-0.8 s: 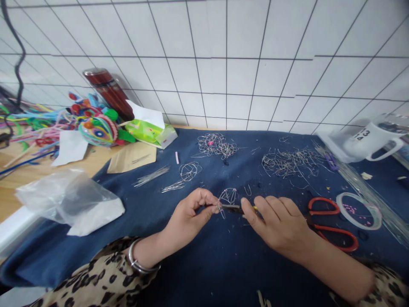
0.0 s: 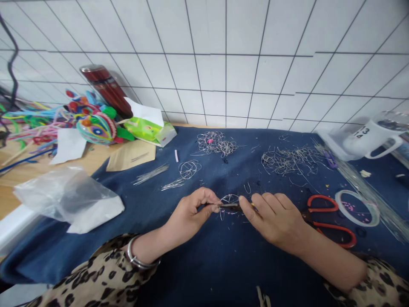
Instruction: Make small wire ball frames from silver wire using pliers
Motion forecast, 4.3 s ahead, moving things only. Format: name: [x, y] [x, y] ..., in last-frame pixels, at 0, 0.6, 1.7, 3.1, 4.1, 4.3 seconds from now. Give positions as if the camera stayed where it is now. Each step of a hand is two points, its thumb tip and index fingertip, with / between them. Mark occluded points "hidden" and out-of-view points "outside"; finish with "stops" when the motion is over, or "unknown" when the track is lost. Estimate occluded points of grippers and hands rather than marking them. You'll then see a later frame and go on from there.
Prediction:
small silver wire ball frame: [229, 204] [229, 200] [217, 191] [214, 185] [216, 192] [218, 193]
yellow-handled needle-nose pliers: [243, 207] [243, 207] [251, 223] [241, 222] stops
left hand: [217, 205]/[217, 204] [216, 205]/[215, 203] [213, 198]/[209, 195] [208, 199]/[203, 196] [210, 201]/[206, 198] [212, 203]/[207, 200]
right hand: [254, 213]/[242, 201] [254, 210]/[242, 201] [250, 232]/[247, 215] [237, 229]/[242, 210] stops

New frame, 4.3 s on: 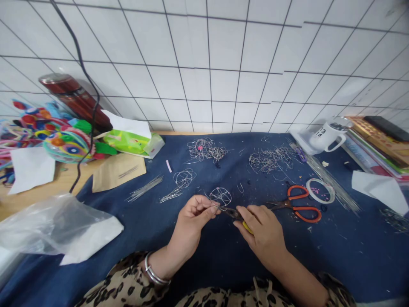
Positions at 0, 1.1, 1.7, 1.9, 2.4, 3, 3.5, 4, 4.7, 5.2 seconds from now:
small silver wire ball frame: [220, 198] [222, 201] stops
right hand: [240, 222]/[238, 208] [240, 224]/[239, 209] [241, 224]/[239, 210] [240, 226]/[238, 212] stops

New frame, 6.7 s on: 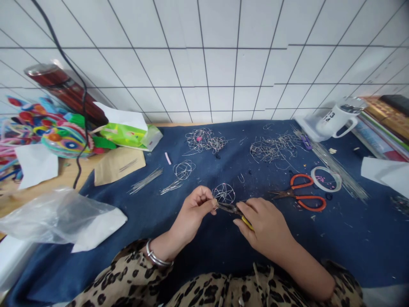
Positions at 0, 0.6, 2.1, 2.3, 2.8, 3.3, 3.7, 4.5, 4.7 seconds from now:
right hand: [239, 219]/[238, 206] [238, 219]/[237, 205] [242, 219]/[237, 206] [243, 219]/[237, 206] [239, 218]/[237, 205] [241, 214]/[235, 200] stops

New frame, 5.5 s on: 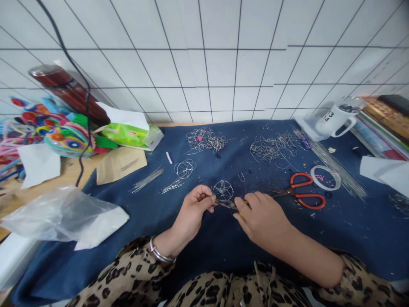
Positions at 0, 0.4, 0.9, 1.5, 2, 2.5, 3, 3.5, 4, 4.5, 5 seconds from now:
right hand: [238, 214]/[237, 203] [238, 213]/[237, 202] [239, 212]/[236, 201] [242, 212]/[237, 201] [244, 212]/[237, 201] [241, 211]/[236, 200] [239, 211]/[236, 200] [240, 210]/[237, 200] [242, 210]/[238, 195] [243, 211]/[239, 194] [241, 211]/[238, 199]

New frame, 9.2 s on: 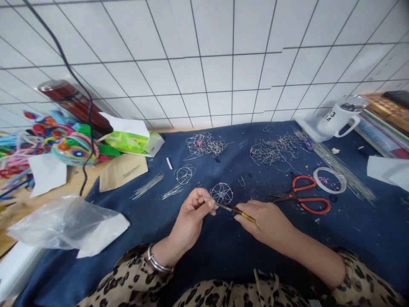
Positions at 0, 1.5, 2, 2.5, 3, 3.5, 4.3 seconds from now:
right hand: [239, 217]/[240, 217] [242, 215]/[235, 203] [240, 213]/[237, 204] [238, 212]/[238, 204] [239, 213]/[244, 215] [240, 213]/[243, 211] [243, 215]/[245, 211]

